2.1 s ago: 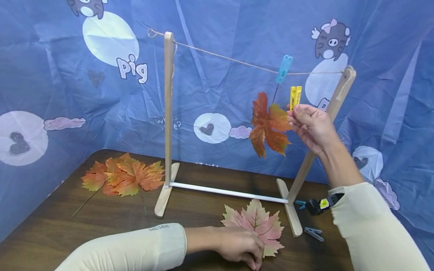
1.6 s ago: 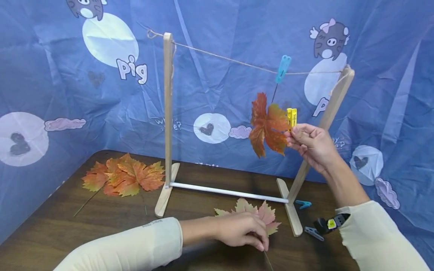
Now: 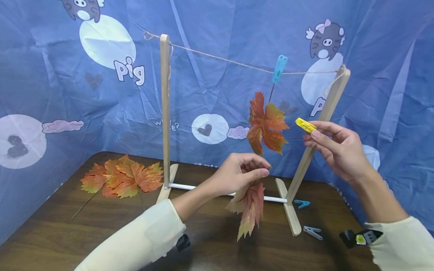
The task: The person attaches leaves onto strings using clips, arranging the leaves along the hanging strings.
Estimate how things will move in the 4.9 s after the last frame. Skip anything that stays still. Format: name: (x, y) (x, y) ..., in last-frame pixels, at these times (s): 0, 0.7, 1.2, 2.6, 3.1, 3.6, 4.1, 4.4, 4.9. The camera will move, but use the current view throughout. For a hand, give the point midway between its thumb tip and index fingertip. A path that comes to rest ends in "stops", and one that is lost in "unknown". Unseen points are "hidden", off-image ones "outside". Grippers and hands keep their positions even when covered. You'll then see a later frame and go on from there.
yellow clothespin: (307, 126) (314, 113) (333, 80) (317, 56) (319, 55) (334, 46) (344, 47) (345, 49) (338, 47)
orange maple leaf: (250, 205) (256, 185) (287, 170) (278, 136) (282, 138) (311, 150) (325, 158) (336, 162) (302, 144)
left hand: (264, 169) (277, 150) (304, 128) (291, 99) (296, 101) (326, 108) (340, 114) (343, 117) (313, 106)
right hand: (303, 130) (312, 109) (331, 77) (310, 53) (315, 51) (333, 39) (343, 40) (342, 42) (337, 41)

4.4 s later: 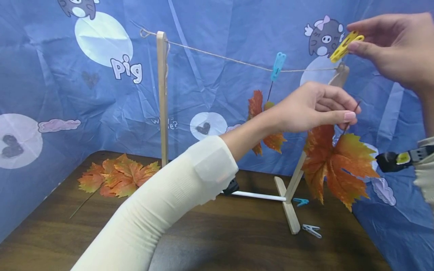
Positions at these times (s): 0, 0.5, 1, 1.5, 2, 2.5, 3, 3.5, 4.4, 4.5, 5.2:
yellow clothespin: (345, 47) (338, 44) (319, 50) (314, 58) (308, 64) stops
orange maple leaf: (336, 162) (301, 143) (287, 135) (280, 134) (279, 132) (283, 131) (284, 130) (284, 130) (284, 130) (285, 130) (292, 129)
left hand: (342, 116) (312, 105) (293, 96) (290, 94) (289, 91) (291, 91) (292, 90) stops
right hand: (342, 40) (337, 38) (313, 46) (308, 53) (301, 60) stops

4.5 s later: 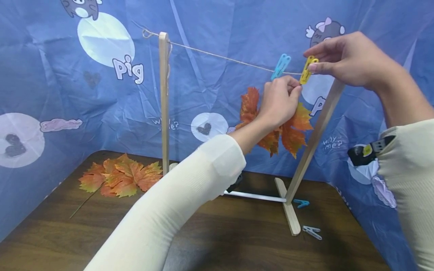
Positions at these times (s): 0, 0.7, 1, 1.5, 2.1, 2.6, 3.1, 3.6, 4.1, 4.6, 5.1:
orange maple leaf: (286, 131) (292, 130) (296, 133) (298, 129) (296, 124) stops
left hand: (294, 90) (294, 88) (295, 89) (293, 87) (256, 98) (213, 121) (169, 147) (152, 182) (146, 198) stops
right hand: (302, 65) (303, 63) (304, 62) (305, 63) (329, 52) (366, 77) (348, 132) (318, 174) (301, 212) (305, 231) (306, 232)

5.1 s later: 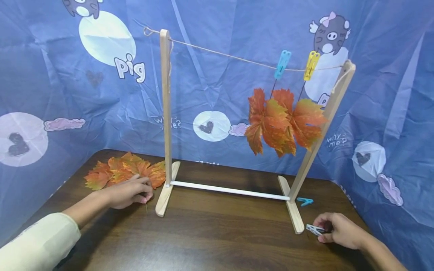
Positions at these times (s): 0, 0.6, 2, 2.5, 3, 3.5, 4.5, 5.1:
grey clothespin: (315, 230) (316, 219) (271, 186) (255, 177) (246, 163) (246, 132) (251, 62) (256, 48)
orange maple leaf: (139, 169) (138, 164) (151, 173) (175, 175) (200, 179) (212, 168) (219, 137) (233, 128)
left hand: (149, 199) (152, 183) (171, 157) (192, 155) (213, 152) (222, 136) (234, 98) (241, 88)
right hand: (309, 229) (310, 218) (267, 180) (251, 172) (241, 158) (243, 129) (248, 61) (252, 44)

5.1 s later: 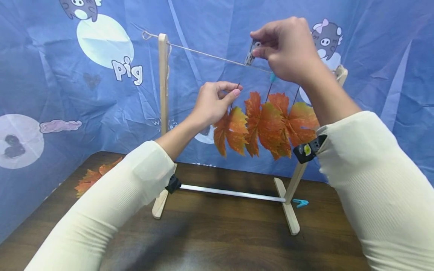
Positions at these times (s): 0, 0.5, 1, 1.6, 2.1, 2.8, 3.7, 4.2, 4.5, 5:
grey clothespin: (252, 53) (251, 54) (250, 55) (246, 60) (245, 62) stops
orange maple leaf: (231, 130) (230, 129) (229, 129) (232, 125) (228, 125) (237, 123) (238, 127) stops
left hand: (238, 91) (237, 89) (236, 89) (238, 85) (239, 82) (241, 83) (238, 87) (231, 92) (222, 102) (194, 129)
right hand: (249, 49) (246, 49) (245, 52) (242, 55) (242, 57) (244, 58) (242, 58) (253, 57) (276, 63) (330, 95)

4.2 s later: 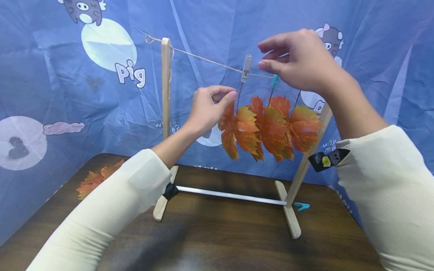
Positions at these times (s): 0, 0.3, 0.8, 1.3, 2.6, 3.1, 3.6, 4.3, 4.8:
orange maple leaf: (98, 179) (98, 179) (98, 179) (98, 179) (113, 184) (121, 185) (130, 185) (129, 183) (127, 182)
left hand: (233, 95) (223, 105) (196, 132) (162, 147) (103, 199) (116, 202) (130, 206) (130, 213) (133, 207)
right hand: (254, 61) (277, 67) (332, 99) (339, 148) (292, 204) (291, 204) (292, 205) (291, 207) (286, 208)

